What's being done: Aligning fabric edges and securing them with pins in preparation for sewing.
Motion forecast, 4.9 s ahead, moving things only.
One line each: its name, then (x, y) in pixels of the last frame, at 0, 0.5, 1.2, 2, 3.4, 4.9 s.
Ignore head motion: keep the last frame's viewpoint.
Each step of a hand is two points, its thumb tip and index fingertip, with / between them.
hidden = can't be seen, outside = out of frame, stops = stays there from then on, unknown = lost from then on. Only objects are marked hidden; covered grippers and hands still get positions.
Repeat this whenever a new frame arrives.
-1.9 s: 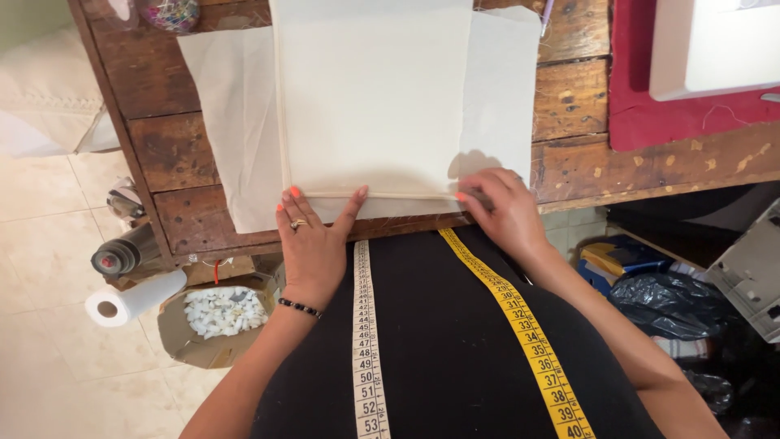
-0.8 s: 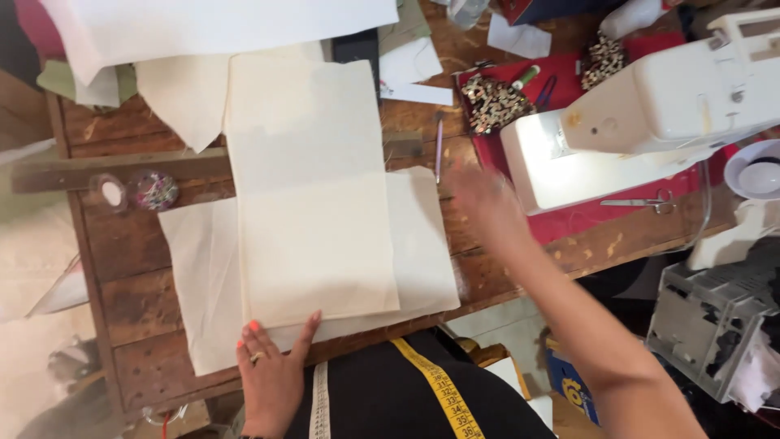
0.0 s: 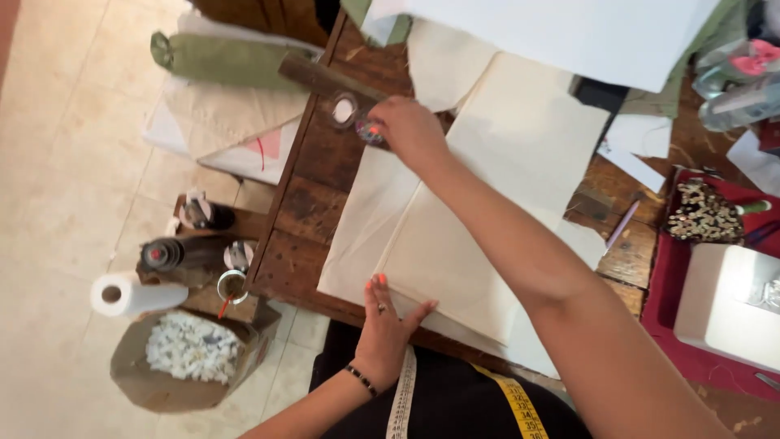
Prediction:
cream hemmed fabric panel: (494, 195) (495, 198) (494, 199) (490, 197) (495, 212) (506, 218)
left hand: (401, 343)/(435, 302) (395, 338)/(433, 303) (395, 335)/(433, 302) (396, 339)/(431, 304) (390, 288)/(383, 278) (401, 288)/(383, 280)
right hand: (380, 129)/(371, 124) (382, 117)/(388, 123) (387, 129)/(373, 130) (402, 132)/(395, 145) (413, 292)/(409, 292) (415, 301)/(405, 294)

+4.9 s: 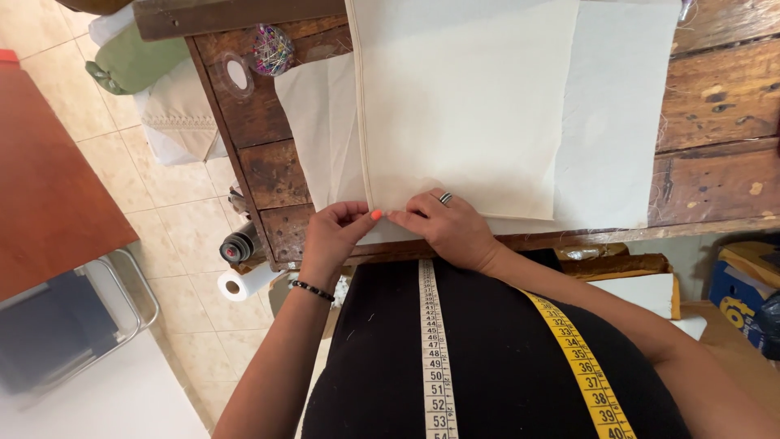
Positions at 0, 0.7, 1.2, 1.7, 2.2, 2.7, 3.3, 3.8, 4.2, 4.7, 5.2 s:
cream hemmed fabric panel: (463, 67) (458, 71) (456, 69) (458, 70) (455, 68) (453, 55) (426, 45) stops
red-headed sewing pin: hidden hidden hidden hidden hidden hidden hidden hidden hidden (303, 66) (440, 157)
left hand: (385, 215)/(370, 211) (377, 217)/(372, 218) (372, 216)/(356, 213) (376, 219)/(359, 216) (383, 216)/(359, 216) (368, 213)/(347, 218) (262, 92)/(205, 57) (248, 80)/(202, 52) (229, 64)/(223, 42) (247, 43)/outside (247, 108)/(233, 93)
right hand: (409, 220)/(396, 216) (398, 218)/(401, 213) (397, 217)/(400, 215) (396, 217)/(401, 215) (392, 224)/(398, 215) (387, 225)/(392, 202) (270, 49)/(265, 42) (259, 32)/(264, 34) (251, 38)/(244, 38) (310, 69)/(317, 71) (442, 168)/(444, 158)

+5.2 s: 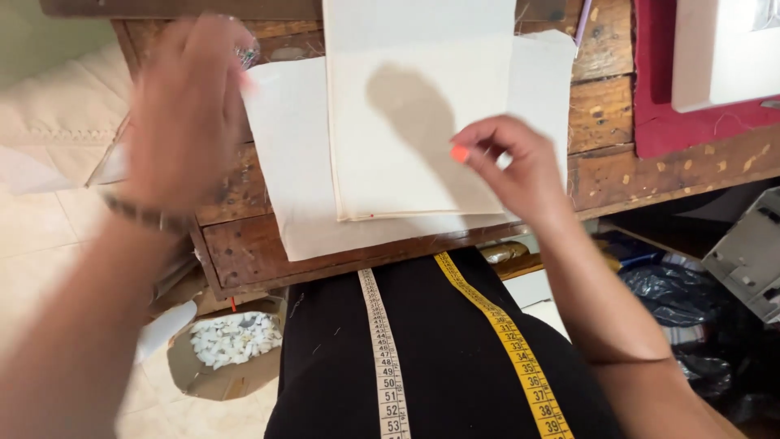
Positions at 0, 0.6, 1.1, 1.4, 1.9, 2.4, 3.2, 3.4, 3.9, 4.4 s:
red-headed sewing pin: (452, 141) (463, 194) hidden hidden hidden hidden (484, 208) (467, 209) (460, 208) (457, 209)
left hand: (251, 88)/(245, 68) (460, 212)/(441, 201) (440, 212)/(434, 210) (440, 208)/(434, 203) (436, 230)/(440, 222) (450, 244)/(454, 215) (479, 242)/(476, 210) (470, 235)/(472, 213) (456, 216)/(458, 209) (465, 215)/(461, 207)
right hand: (454, 151)/(456, 141) (490, 198)/(480, 195) (476, 215)/(470, 212) (469, 215)/(475, 211) (469, 206)/(481, 206) (478, 208)/(488, 209) (511, 205)/(495, 195) (488, 208)/(479, 203) (481, 211)/(477, 204) (481, 211)/(477, 205)

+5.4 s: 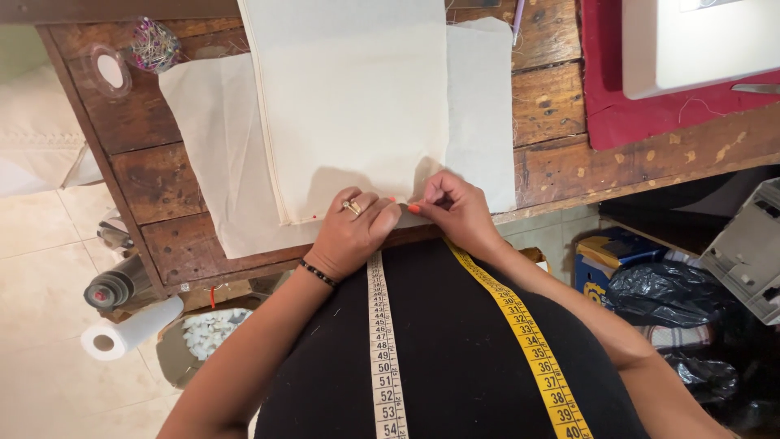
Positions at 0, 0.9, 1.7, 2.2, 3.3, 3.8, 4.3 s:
cream hemmed fabric panel: (350, 67) (352, 64) (384, 48) (387, 53) hidden hidden (577, 75)
red-headed sewing pin: (405, 205) (430, 205) (430, 205) (430, 205) hidden hidden hidden
left hand: (398, 207)/(399, 203) (402, 219)/(398, 217) (392, 222)/(388, 222) (380, 261)/(386, 250) unknown
right hand: (413, 205)/(427, 200) (434, 204)/(430, 189) (486, 201)/(478, 200) (508, 259)/(512, 248) unknown

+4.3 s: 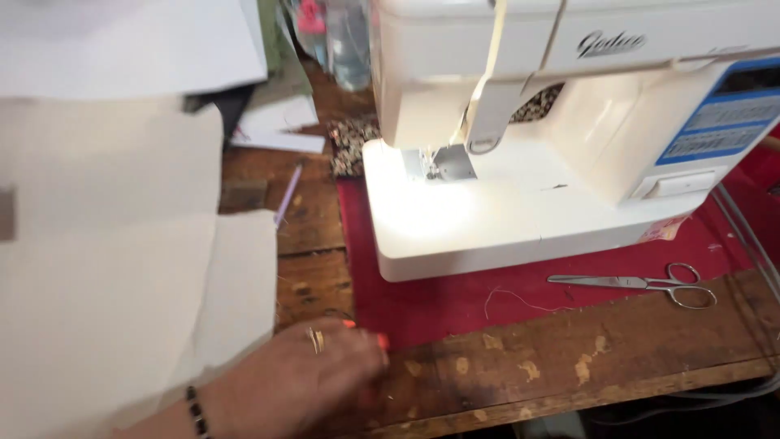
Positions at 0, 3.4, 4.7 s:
white sewing machine: (561, 128) (479, 178) (470, 166)
red cloth mat: (536, 293) (592, 328) (467, 337)
left hand: (365, 403)/(382, 367) (325, 211)/(335, 196) (175, 247)/(194, 216)

